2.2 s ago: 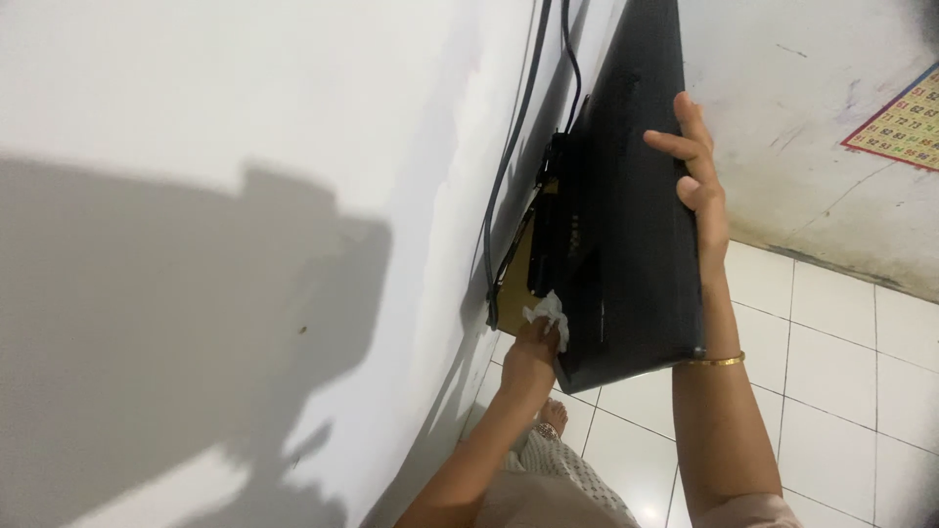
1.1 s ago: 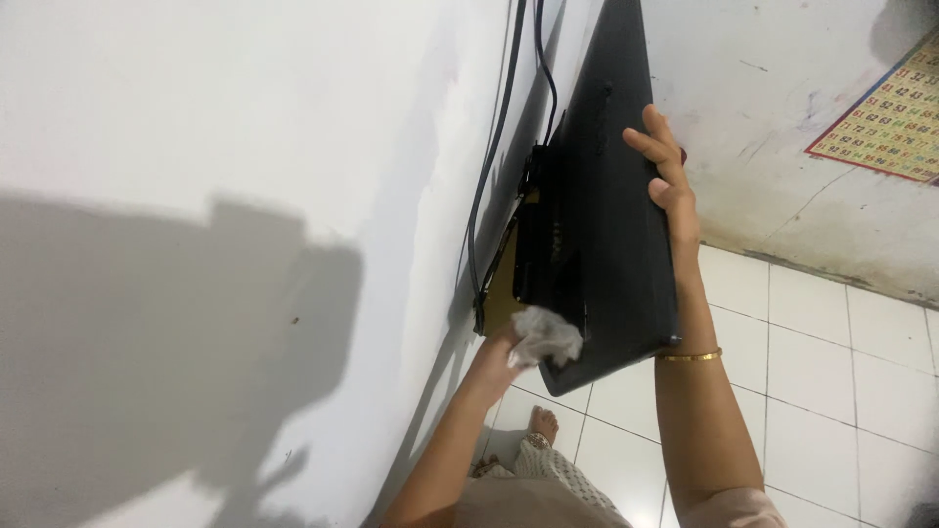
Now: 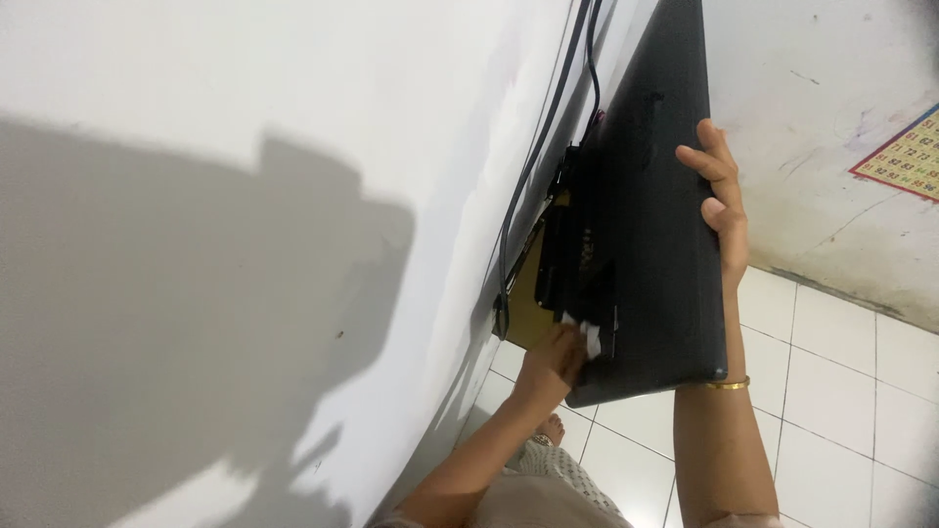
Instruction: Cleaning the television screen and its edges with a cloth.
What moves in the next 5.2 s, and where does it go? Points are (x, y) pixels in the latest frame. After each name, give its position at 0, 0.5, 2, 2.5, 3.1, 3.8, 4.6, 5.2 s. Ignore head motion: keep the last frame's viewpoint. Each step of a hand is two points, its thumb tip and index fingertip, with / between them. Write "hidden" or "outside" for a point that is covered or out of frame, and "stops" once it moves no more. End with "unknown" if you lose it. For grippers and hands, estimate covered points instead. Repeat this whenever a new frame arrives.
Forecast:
crumpled white cloth: (585, 334) (589, 295) (570, 315) (564, 306) (582, 302) (577, 334) (600, 357) (614, 261)
left hand: (580, 349)/(583, 336) (580, 310)/(589, 297) (586, 303)/(567, 295) (570, 290)/(561, 295) (587, 306)/(578, 292) (572, 351)/(570, 334) (596, 365)/(598, 351) (620, 270)/(614, 265)

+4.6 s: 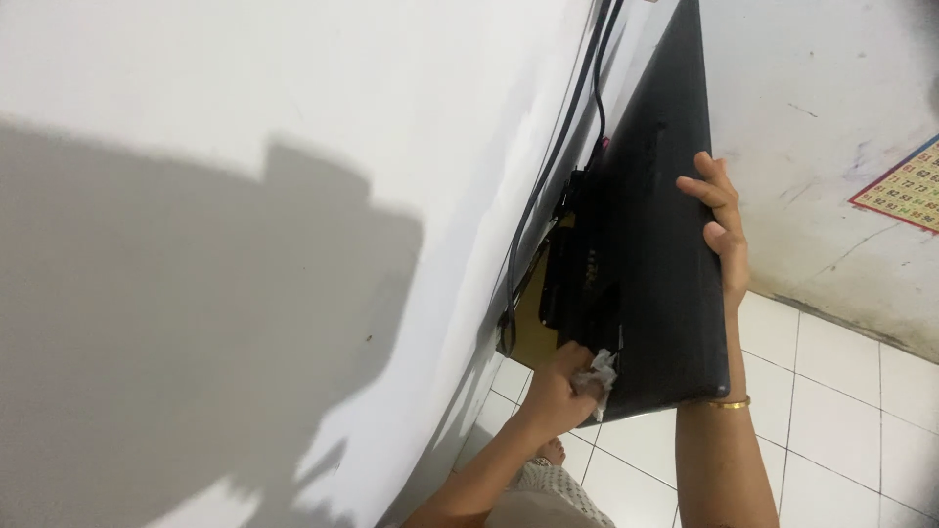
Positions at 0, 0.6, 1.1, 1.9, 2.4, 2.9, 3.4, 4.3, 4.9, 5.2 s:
crumpled white cloth: (599, 375) (610, 282) (611, 309) (614, 383) (602, 397) (593, 374) (583, 343) (569, 298) (593, 245) (586, 226)
left hand: (595, 383)/(596, 370) (616, 291)/(609, 286) (614, 318)/(611, 307) (600, 391)/(610, 381) (594, 404)/(593, 392) (587, 380)/(590, 368) (584, 369)/(591, 350) (573, 301)/(570, 293) (597, 254)/(594, 239) (591, 234)/(588, 223)

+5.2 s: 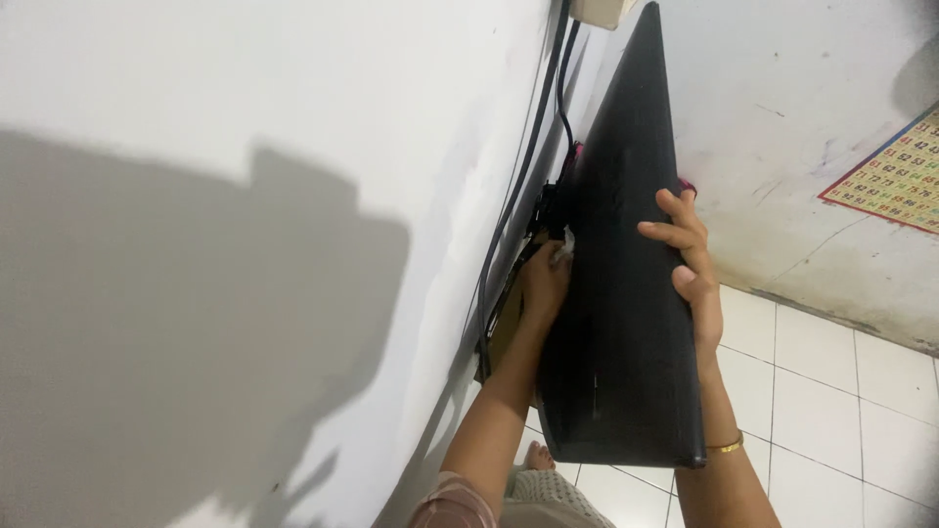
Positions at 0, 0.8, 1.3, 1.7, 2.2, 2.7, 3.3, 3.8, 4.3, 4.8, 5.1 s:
crumpled white cloth: (563, 246) (545, 276) (548, 222) (541, 253) (528, 324) (512, 343) (536, 255) (540, 249) (530, 299) (531, 354) (525, 377)
black flat-screen television: (624, 273) (614, 275) (613, 268) (617, 258) (623, 274) (629, 281) (629, 246) (629, 229) (629, 245) (644, 267) (644, 279)
left hand: (569, 255)/(565, 243) (540, 279)/(533, 271) (547, 228)/(542, 218) (539, 265)/(542, 250) (535, 345)/(536, 327) (515, 371)/(517, 350) (538, 276)/(535, 266) (540, 269)/(538, 268) (527, 321)/(529, 307) (529, 379)/(535, 360) (519, 399)/(526, 375)
right hand: (687, 264)/(640, 232) (680, 268)/(636, 235) (662, 264)/(619, 238) (669, 258)/(624, 235) (691, 266)/(642, 236) (689, 268)/(644, 235) (681, 244)/(635, 218) (680, 236)/(631, 223) (688, 243)/(639, 215) (699, 255)/(653, 220) (696, 262)/(654, 226)

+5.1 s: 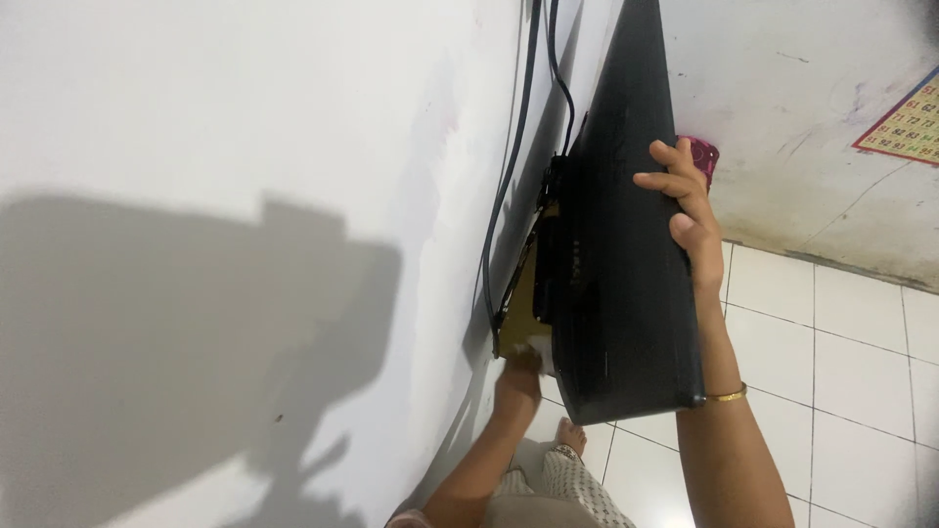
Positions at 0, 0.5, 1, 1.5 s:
crumpled white cloth: (537, 349) (533, 325) (548, 410) (568, 418)
left hand: (532, 370)/(538, 347) (529, 355)/(530, 333) (537, 401)/(543, 406) (543, 399)/(564, 400)
right hand: (677, 215)/(637, 183) (686, 211)/(638, 180) (670, 213)/(629, 181) (690, 197)/(621, 212)

